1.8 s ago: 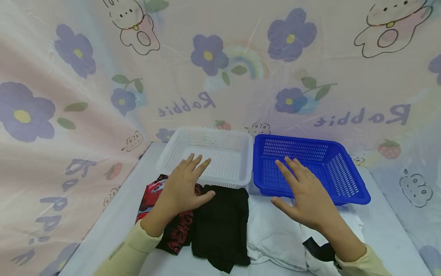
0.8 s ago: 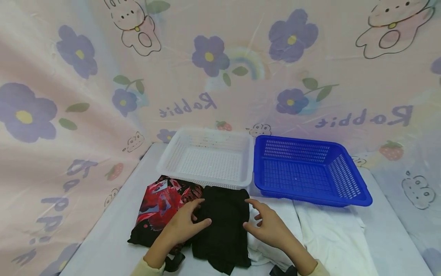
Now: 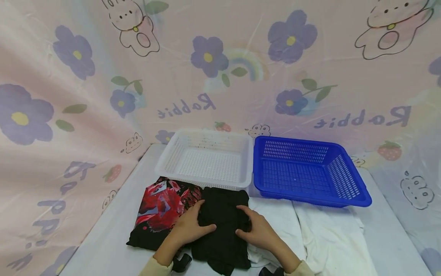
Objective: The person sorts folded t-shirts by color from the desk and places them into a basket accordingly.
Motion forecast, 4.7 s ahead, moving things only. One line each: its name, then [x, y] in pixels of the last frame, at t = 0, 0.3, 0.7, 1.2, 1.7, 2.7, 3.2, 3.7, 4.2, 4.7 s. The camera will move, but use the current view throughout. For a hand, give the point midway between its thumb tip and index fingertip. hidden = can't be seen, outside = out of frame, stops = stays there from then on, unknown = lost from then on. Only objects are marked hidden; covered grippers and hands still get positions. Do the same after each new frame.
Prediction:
plain black folded t-shirt: [221, 228] [221, 227] [222, 227] [223, 227] [224, 228] [221, 220] [215, 169] [216, 145] [216, 152] [213, 157]
left hand: [212, 214] [214, 217] [215, 218] [217, 216] [219, 215] [210, 208] [203, 159] [208, 135] [209, 142] [207, 148]
right hand: [238, 220] [236, 222] [233, 225] [234, 222] [232, 222] [233, 221] [227, 172] [224, 142] [223, 147] [222, 153]

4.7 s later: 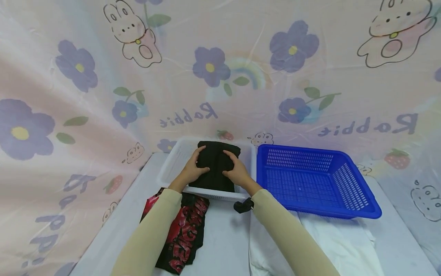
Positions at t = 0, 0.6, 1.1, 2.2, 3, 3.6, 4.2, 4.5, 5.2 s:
black t-shirt with red print: [181, 231] [181, 231] [181, 231] [181, 231] [171, 229] [172, 229] [172, 229] [172, 231] [174, 236]
left hand: [209, 157] [205, 170] [203, 168] [178, 182] [151, 213] [157, 216] [160, 216] [160, 217] [164, 224]
right hand: [225, 162] [227, 172] [228, 171] [210, 189] [199, 222] [191, 224] [188, 225] [188, 226] [187, 234]

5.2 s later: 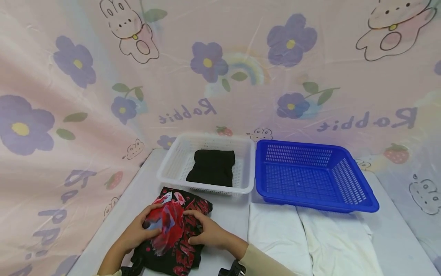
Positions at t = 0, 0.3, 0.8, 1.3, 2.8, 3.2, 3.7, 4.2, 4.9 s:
black t-shirt with red print: [173, 230] [174, 231] [181, 223] [191, 195] [211, 154] [211, 159] [211, 162] stops
left hand: [164, 218] [161, 222] [165, 212] [171, 189] [200, 147] [200, 153] [200, 155] [200, 158] [194, 152]
right hand: [186, 228] [187, 232] [195, 223] [206, 193] [226, 151] [225, 157] [226, 161] [226, 164] [228, 158]

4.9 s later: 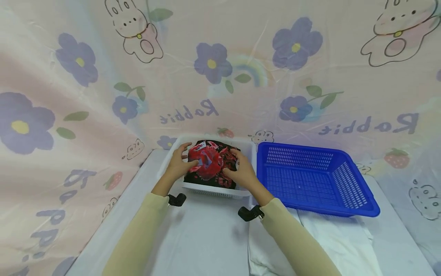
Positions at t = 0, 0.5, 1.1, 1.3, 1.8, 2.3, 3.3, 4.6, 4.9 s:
white folded t-shirt: [269, 248] [269, 248] [269, 248] [269, 248] [269, 248] [271, 239] [271, 240] [280, 225] [289, 209]
left hand: [196, 153] [216, 163] [240, 199] [248, 212] [255, 229] [258, 231] [265, 237] [267, 225] [277, 212]
right hand: [230, 160] [241, 168] [267, 195] [279, 210] [296, 232] [296, 238] [287, 243] [304, 230] [315, 214]

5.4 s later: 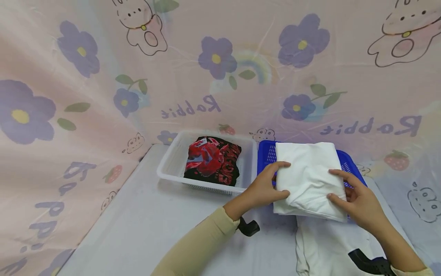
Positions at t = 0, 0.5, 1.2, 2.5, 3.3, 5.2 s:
white folded t-shirt: [309, 180] [313, 170] [308, 173] [302, 180] [295, 179] [295, 179]
left hand: [293, 179] [298, 168] [297, 170] [292, 186] [300, 170] [314, 246]
right hand: [332, 185] [334, 171] [326, 175] [322, 188] [333, 178] [350, 252]

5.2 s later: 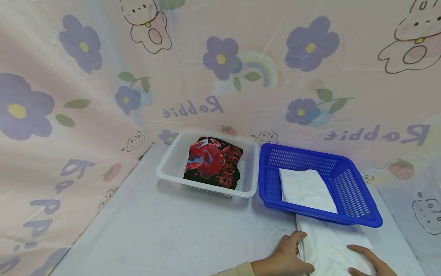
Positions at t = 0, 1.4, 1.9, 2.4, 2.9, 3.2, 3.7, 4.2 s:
cream white folded t-shirt: [333, 251] [330, 255] [342, 244] [347, 217] [329, 186] [323, 183] [315, 181] [308, 188]
left hand: [314, 254] [328, 270] [345, 268] [336, 221] [319, 179] [313, 176] [300, 178] [297, 186]
right hand: [350, 262] [350, 262] [357, 250] [364, 209] [346, 174] [337, 168] [323, 170] [321, 185]

